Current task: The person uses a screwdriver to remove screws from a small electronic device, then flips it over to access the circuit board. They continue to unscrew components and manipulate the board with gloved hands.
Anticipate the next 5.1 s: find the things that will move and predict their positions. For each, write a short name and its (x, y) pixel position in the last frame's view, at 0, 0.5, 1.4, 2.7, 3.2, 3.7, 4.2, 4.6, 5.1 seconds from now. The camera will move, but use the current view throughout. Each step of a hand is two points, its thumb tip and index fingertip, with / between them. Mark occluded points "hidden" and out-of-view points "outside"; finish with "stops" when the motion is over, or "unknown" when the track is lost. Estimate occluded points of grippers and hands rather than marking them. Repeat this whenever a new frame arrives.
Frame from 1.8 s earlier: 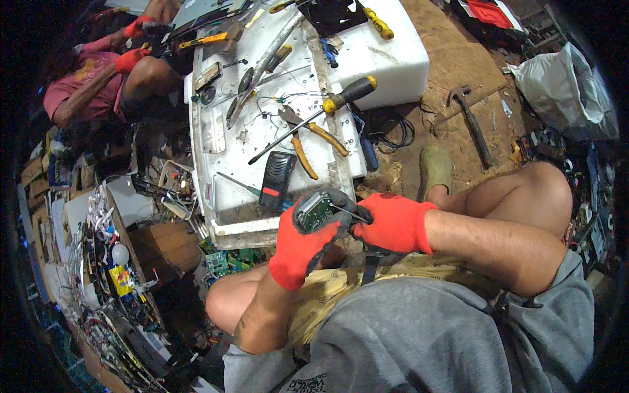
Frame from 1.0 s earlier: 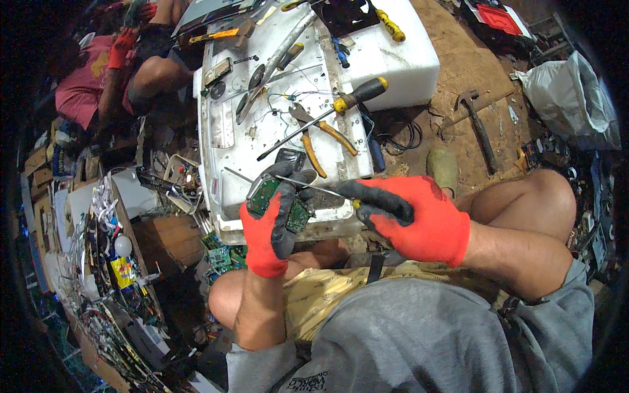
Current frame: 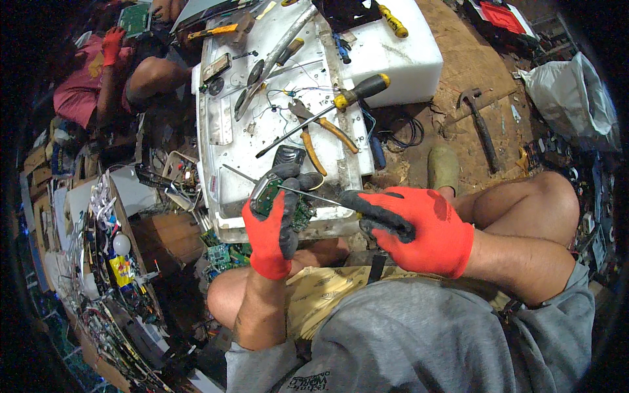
green radio circuit board on metal chassis: (273, 198) (273, 200) (278, 203) (291, 215) (294, 210) (294, 204) (285, 199) (294, 213) (294, 211)
slim yellow and black screwdriver: (358, 213) (358, 214) (369, 217) (359, 221) (356, 205) (359, 197) (375, 197) (384, 217) (369, 211)
left hand: (289, 189)/(291, 175) (288, 189)/(288, 174) (296, 195)/(286, 173) (312, 207)/(305, 195) (313, 201)/(304, 187) (310, 199)/(308, 177) (299, 196)/(304, 183) (319, 217)/(308, 190) (318, 203)/(309, 190)
right hand: (376, 235)/(357, 199) (377, 232)/(357, 199) (383, 237)/(365, 227) (390, 251)/(369, 221) (401, 244)/(371, 221) (393, 227)/(376, 206) (390, 210)/(374, 180) (404, 241)/(382, 225) (399, 248)/(383, 220)

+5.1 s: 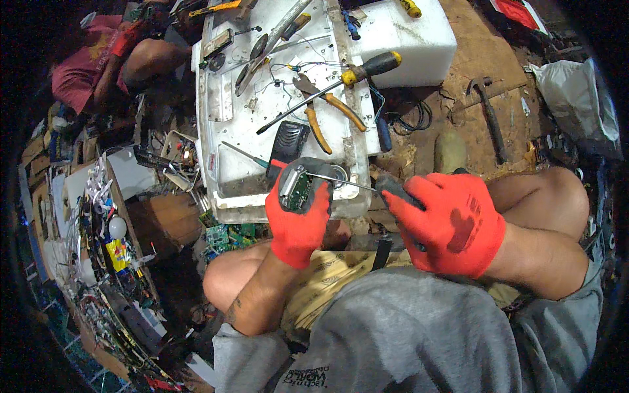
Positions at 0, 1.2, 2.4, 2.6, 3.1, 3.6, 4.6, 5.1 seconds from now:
green radio circuit board on metal chassis: (298, 190) (296, 184) (287, 184) (289, 183) (294, 181) stops
slim yellow and black screwdriver: (378, 192) (385, 183) (385, 173) (388, 175) (385, 177) (387, 170) (389, 170) (389, 164)
left hand: (323, 182)/(315, 167) (315, 180)/(310, 158) (304, 180)/(296, 159) (306, 179)/(301, 158) (308, 180)/(304, 158) (306, 178)/(303, 157) stops
right hand: (409, 233)/(394, 203) (407, 205)/(400, 176) (400, 184)/(404, 163) (401, 189)/(409, 174) (396, 193)/(402, 167) (404, 177)/(407, 164) (402, 181)/(402, 158) (405, 179)/(403, 150)

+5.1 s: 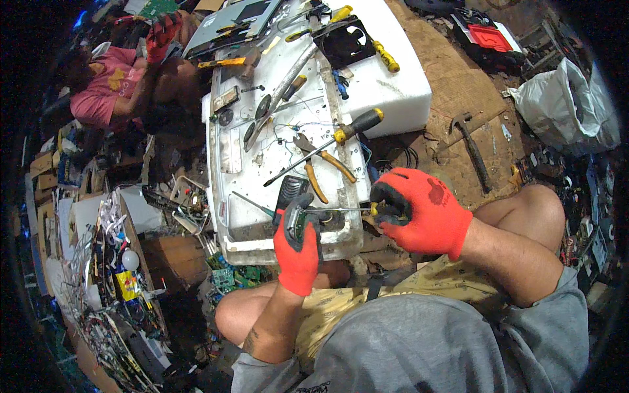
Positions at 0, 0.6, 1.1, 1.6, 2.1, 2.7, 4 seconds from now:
green radio circuit board on metal chassis: (296, 224) (289, 221) (274, 218) (282, 220) (285, 220) (286, 221) (295, 224)
slim yellow and black screwdriver: (372, 209) (375, 208) (374, 207) (364, 226) (360, 232) (360, 233) (369, 231)
left hand: (308, 226)/(306, 202) (307, 219)/(301, 203) (287, 209)/(285, 197) (300, 213)/(293, 196) (303, 216)/(295, 201) (306, 214)/(298, 201) (306, 219)/(302, 207)
right hand: (386, 220)/(383, 197) (387, 218)/(384, 195) (387, 217)/(385, 194) (381, 241)/(368, 217) (379, 248)/(363, 224) (377, 248)/(363, 225) (376, 246)/(369, 220)

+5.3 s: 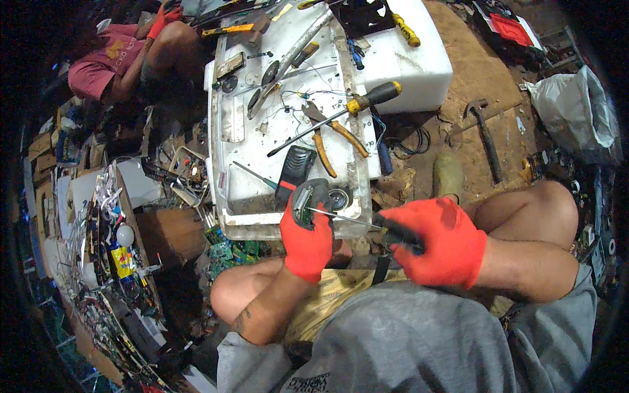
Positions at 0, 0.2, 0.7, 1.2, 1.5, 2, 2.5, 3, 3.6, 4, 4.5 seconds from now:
green radio circuit board on metal chassis: (304, 206) (303, 200) (305, 200) (306, 196) (306, 196) (307, 196) (310, 195) (304, 193) stops
slim yellow and black screwdriver: (375, 225) (370, 208) (377, 205) (381, 200) (378, 196) (383, 195) (385, 192) (376, 191) (368, 178) (366, 174) (369, 170)
left hand: (318, 203)/(314, 184) (316, 197)/(315, 180) (317, 193)/(314, 179) (319, 191)/(314, 177) (321, 193)/(314, 178) (324, 192)/(317, 176) (329, 192)/(322, 175) (318, 194)/(314, 173) stops
right hand: (397, 248)/(383, 221) (403, 252)/(376, 221) (399, 221)/(398, 199) (403, 218)/(397, 188) (396, 212)/(391, 185) (394, 202)/(393, 176) (390, 207)/(397, 183) (396, 198)/(387, 174) (401, 166)/(393, 155) (404, 172)/(392, 155) (405, 170)/(391, 150)

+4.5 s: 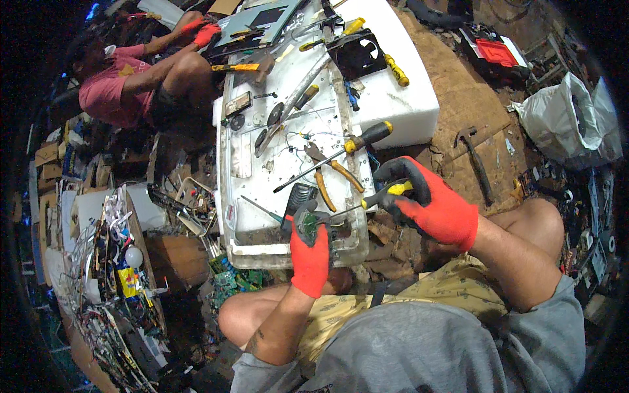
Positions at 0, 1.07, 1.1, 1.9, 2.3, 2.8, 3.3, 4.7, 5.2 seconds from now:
green radio circuit board on metal chassis: (309, 225) (315, 227) (316, 226) (334, 232) (295, 221) (291, 215) (319, 228) hidden (311, 231)
slim yellow and black screwdriver: (365, 203) (421, 174) (418, 171) (362, 224) (361, 209) (367, 215) (372, 246) hidden hidden
black Kenwood radio casing: (301, 198) (301, 198) (301, 198) (301, 198) (301, 198) (303, 200) (338, 198) (378, 274) (368, 284)
left hand: (321, 226)/(313, 207) (329, 231)/(313, 199) (330, 232)/(314, 199) (348, 244)/(328, 205) (317, 228)/(299, 205) (309, 224)/(280, 201) (349, 235)/(325, 207) (304, 227)/(326, 215) (306, 228)/(326, 216)
right hand: (395, 202)/(383, 186) (403, 177)/(408, 157) (398, 178)/(402, 157) (347, 237)/(345, 228) (345, 220)/(350, 212) (355, 222)/(355, 213) (351, 222)/(339, 213) (425, 309)/(362, 284) (423, 299)/(362, 292)

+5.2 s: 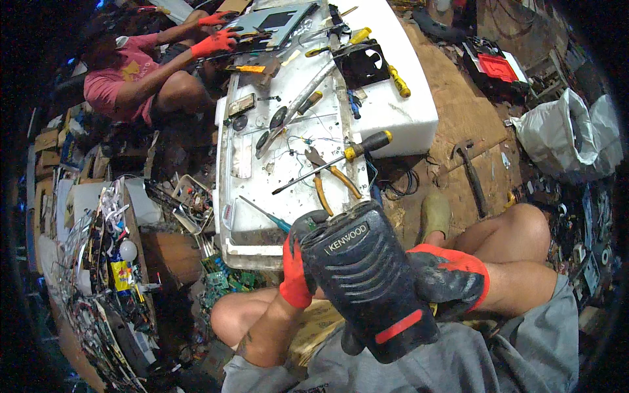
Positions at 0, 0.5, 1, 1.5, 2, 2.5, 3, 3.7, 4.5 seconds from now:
green radio circuit board on metal chassis: (308, 234) (313, 236) (316, 244) (320, 251) (310, 229) (311, 231) (282, 242) (294, 242) (302, 240)
slim yellow and black screwdriver: hidden hidden (421, 298) (411, 279) (382, 251) (363, 233) (349, 220) (408, 193) (376, 241)
black Kenwood radio casing: (369, 280) (371, 299) (363, 271) (361, 256) (364, 293) (363, 284) (330, 212) (274, 204) (274, 204)
left hand: (304, 230)/(323, 220) (301, 225)/(322, 216) (311, 226)/(326, 216) (307, 229)/(326, 211) (309, 229)/(322, 218) (308, 223)/(324, 211) (238, 226)/(274, 204) (311, 242)/(304, 208) (311, 226)/(318, 218)
right hand: (419, 298)/(359, 292) (430, 307)/(366, 307) (409, 271)/(361, 287) (393, 242)/(355, 262) (413, 309)/(356, 303) (408, 304)/(364, 292) (340, 234)/(344, 207) (397, 194)/(382, 177) (396, 256)/(383, 229)

